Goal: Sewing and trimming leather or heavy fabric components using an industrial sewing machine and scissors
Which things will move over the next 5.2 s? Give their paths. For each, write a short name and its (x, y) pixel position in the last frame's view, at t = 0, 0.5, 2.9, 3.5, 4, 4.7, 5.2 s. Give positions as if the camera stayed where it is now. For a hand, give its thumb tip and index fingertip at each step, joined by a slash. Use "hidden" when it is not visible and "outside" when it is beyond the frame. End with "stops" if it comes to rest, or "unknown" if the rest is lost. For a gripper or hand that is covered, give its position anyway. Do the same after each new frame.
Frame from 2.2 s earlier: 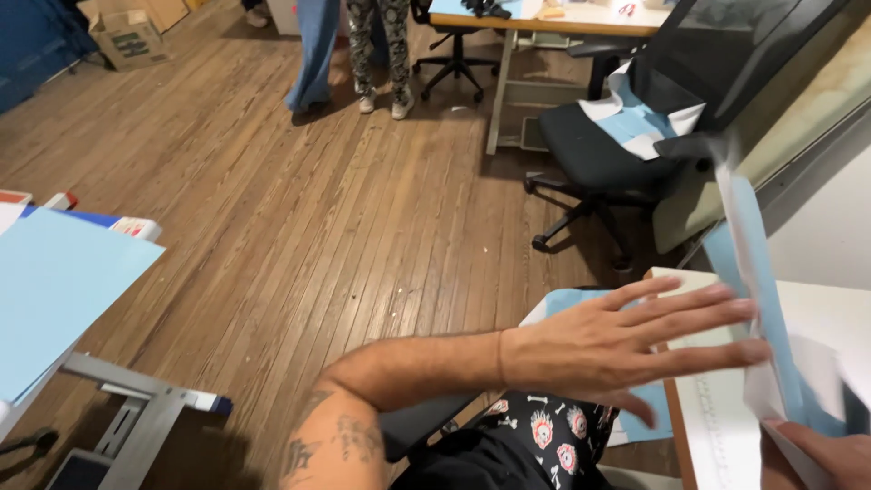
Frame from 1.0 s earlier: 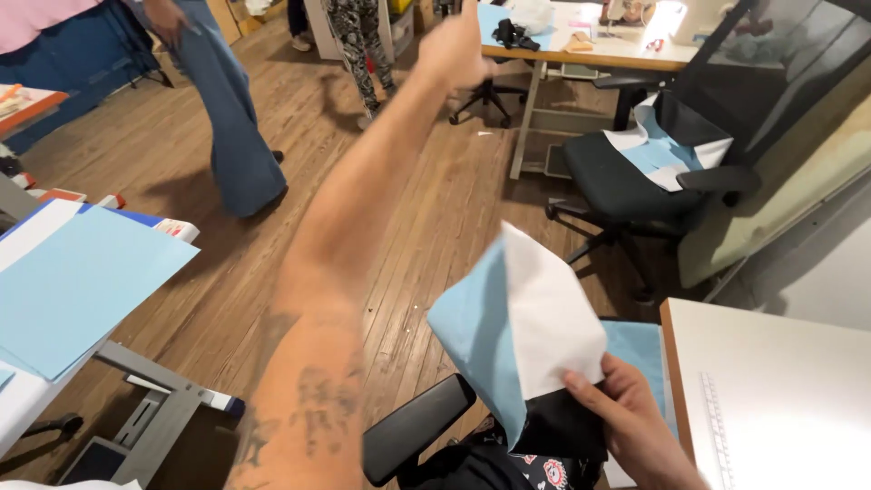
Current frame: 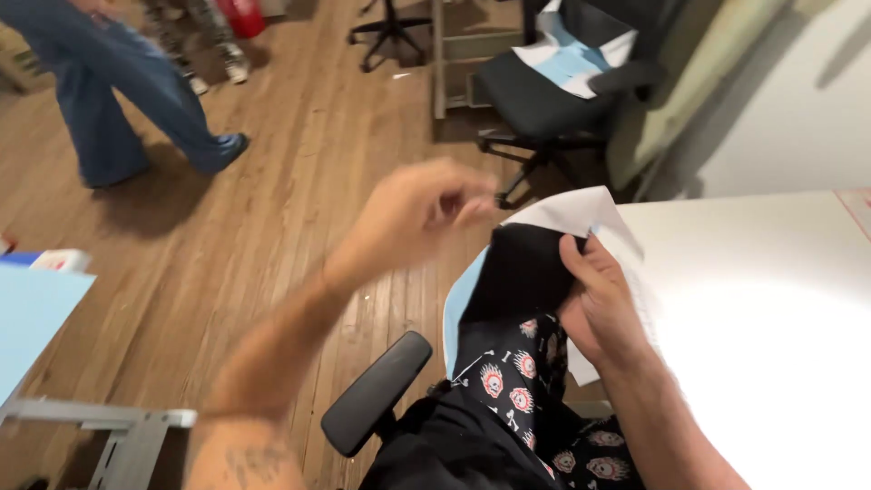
blue, white and black fabric piece: (538, 272) (562, 269) (494, 358) (496, 356) (449, 355) (440, 340) (474, 326)
gold-handled scissors: hidden hidden hidden hidden hidden (506, 374) (502, 391)
left hand: (483, 205)/(489, 191) (522, 242)/(518, 232) (540, 297)/(548, 268) (544, 299)/(551, 269) (502, 304)/(499, 277) (434, 330)/(433, 301) (438, 359)/(454, 326)
right hand: (570, 235)/(547, 222) (602, 227)/(584, 211) unknown

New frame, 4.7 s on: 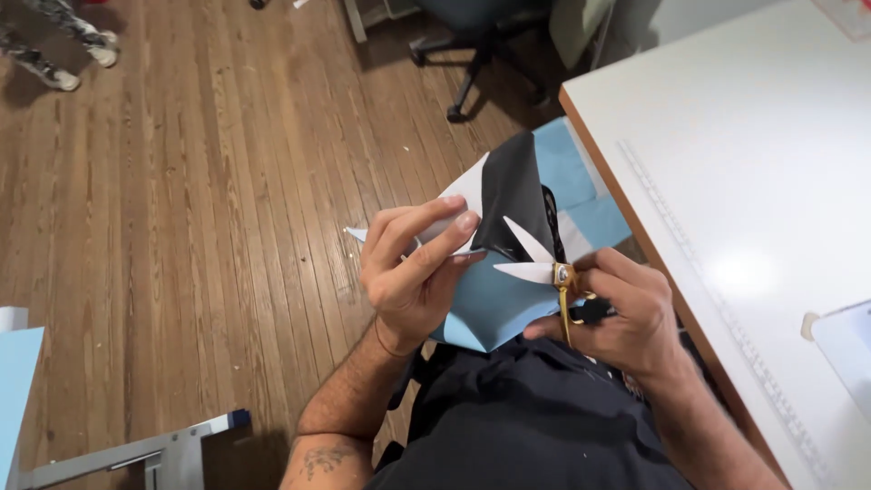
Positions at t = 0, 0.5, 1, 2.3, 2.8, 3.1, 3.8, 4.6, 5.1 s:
blue, white and black fabric piece: (493, 259) (523, 234) (525, 249) (531, 282) (537, 301) (539, 302) (541, 262) (597, 282) (594, 287)
gold-handled scissors: (558, 275) (563, 291) (551, 311) (643, 271) (628, 243) (628, 213) (601, 246) (630, 254) (625, 257)
left hand: (483, 251)/(473, 219) (497, 279)/(500, 240) (503, 276)/(508, 262) (522, 212)/(516, 183) (556, 236)/(547, 226) (553, 240)/(548, 248) (511, 194)/(519, 192) (549, 236)/(567, 227) (548, 243)/(563, 229)
right hand: (524, 318)/(573, 303) (525, 317)/(578, 310) (510, 347)/(565, 329) (593, 304)/(623, 278) (572, 284)/(589, 249) (570, 260)/(574, 266) (555, 299)/(605, 277) (584, 306)/(653, 269) (576, 292)/(650, 271)

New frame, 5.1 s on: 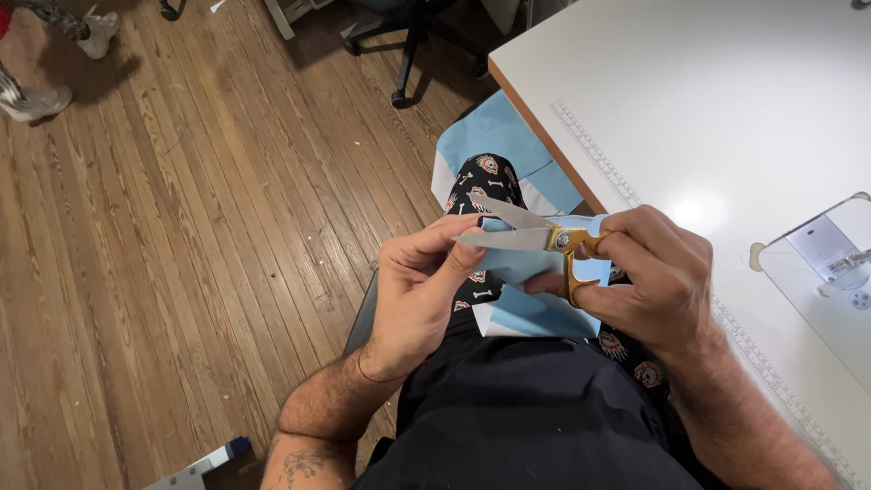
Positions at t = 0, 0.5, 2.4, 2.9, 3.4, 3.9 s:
blue, white and black fabric piece: (531, 279) (528, 279) (630, 184) (660, 198) (662, 214) (692, 175)
gold-handled scissors: (559, 240) (564, 240) outside outside stops
left hand: (476, 242)/(490, 223) (480, 244)/(500, 242) (831, 247)/(830, 220) (797, 366)/(800, 349) (778, 156)/(782, 141) (856, 7)/outside
right hand: (521, 282)/(590, 247) (519, 283)/(596, 253) outside (722, 360)/(775, 347) (745, 356)/(759, 345) (763, 354)/(765, 348)

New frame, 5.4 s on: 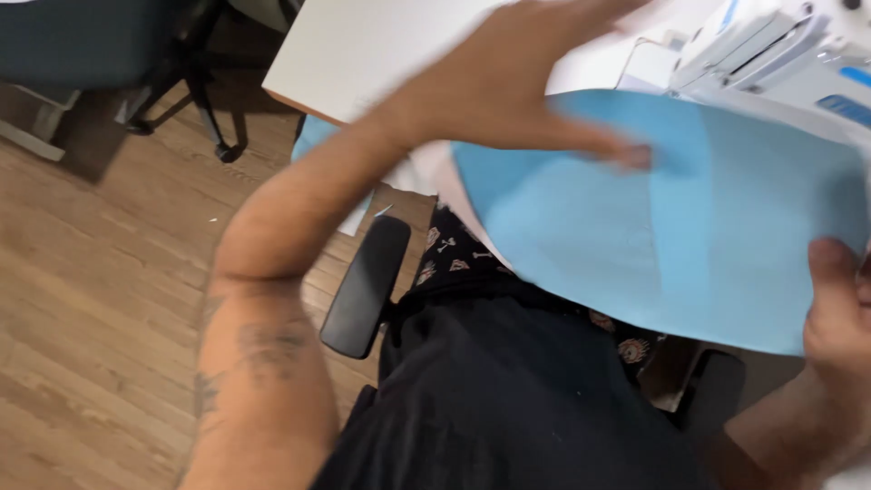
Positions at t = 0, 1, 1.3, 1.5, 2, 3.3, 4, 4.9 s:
blue, white and black fabric piece: (660, 218) (623, 219) (352, 364) (367, 336) (498, 207) (696, 304) (709, 372) (623, 318)
left hand: (579, 171)/(569, 64) (430, 284)/(437, 262) (470, 256)/(440, 223) (503, 197)/(483, 162) (422, 70)/outside (564, 257)/(565, 220) (631, 339)/(642, 299) (657, 261)/(635, 243)
right hand: (832, 245)/(849, 278) (774, 210)/(802, 190) (567, 174)/(592, 135) (559, 239)/(561, 201) (663, 111)/(718, 27) unknown

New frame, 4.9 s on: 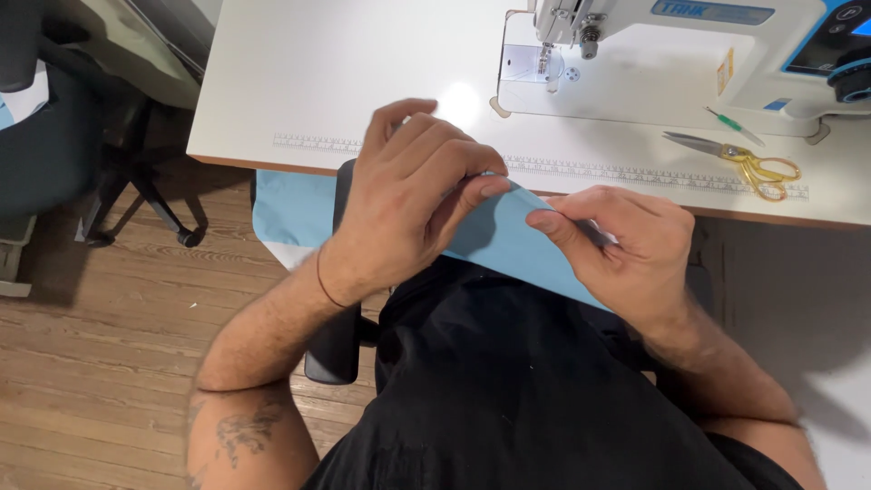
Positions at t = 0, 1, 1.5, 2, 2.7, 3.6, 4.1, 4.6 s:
blue, white and black fabric piece: (517, 245) (540, 222) (537, 234) (520, 226) (503, 241) (398, 144) (357, 113) (361, 140)
left hand: (504, 180)/(493, 175) (469, 245)/(468, 248) (439, 275)/(450, 264) (464, 218)/(469, 208) (489, 194)/(491, 174) outside unknown
right hand: (533, 216)/(551, 214) (569, 248)/(572, 242) (590, 281)/(591, 276) (552, 229)/(582, 232) (554, 204)/(570, 207) (482, 191)/(481, 158) (489, 153)/(488, 146) (464, 204)/(460, 211)

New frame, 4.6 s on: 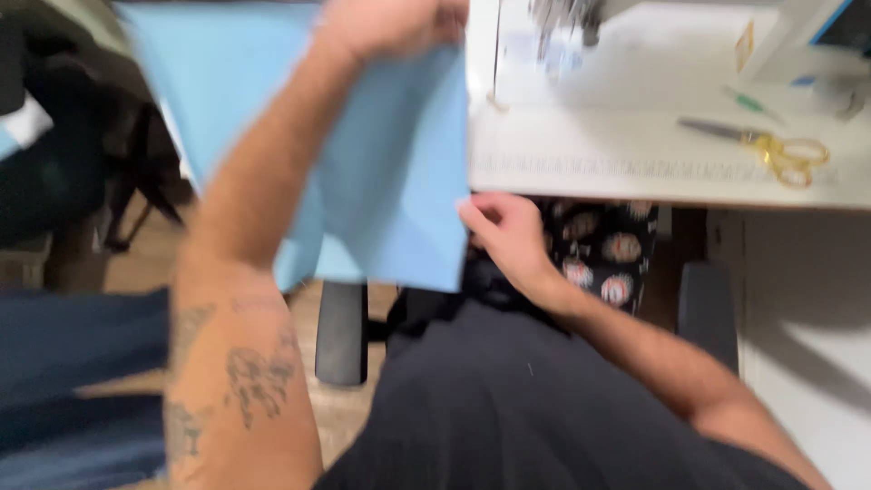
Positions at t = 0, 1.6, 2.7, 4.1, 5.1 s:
blue, white and black fabric piece: (347, 150) (375, 132) (333, 134) (344, 120) (347, 121)
right hand: (459, 208)/(456, 215) (508, 235)/(512, 239) unknown

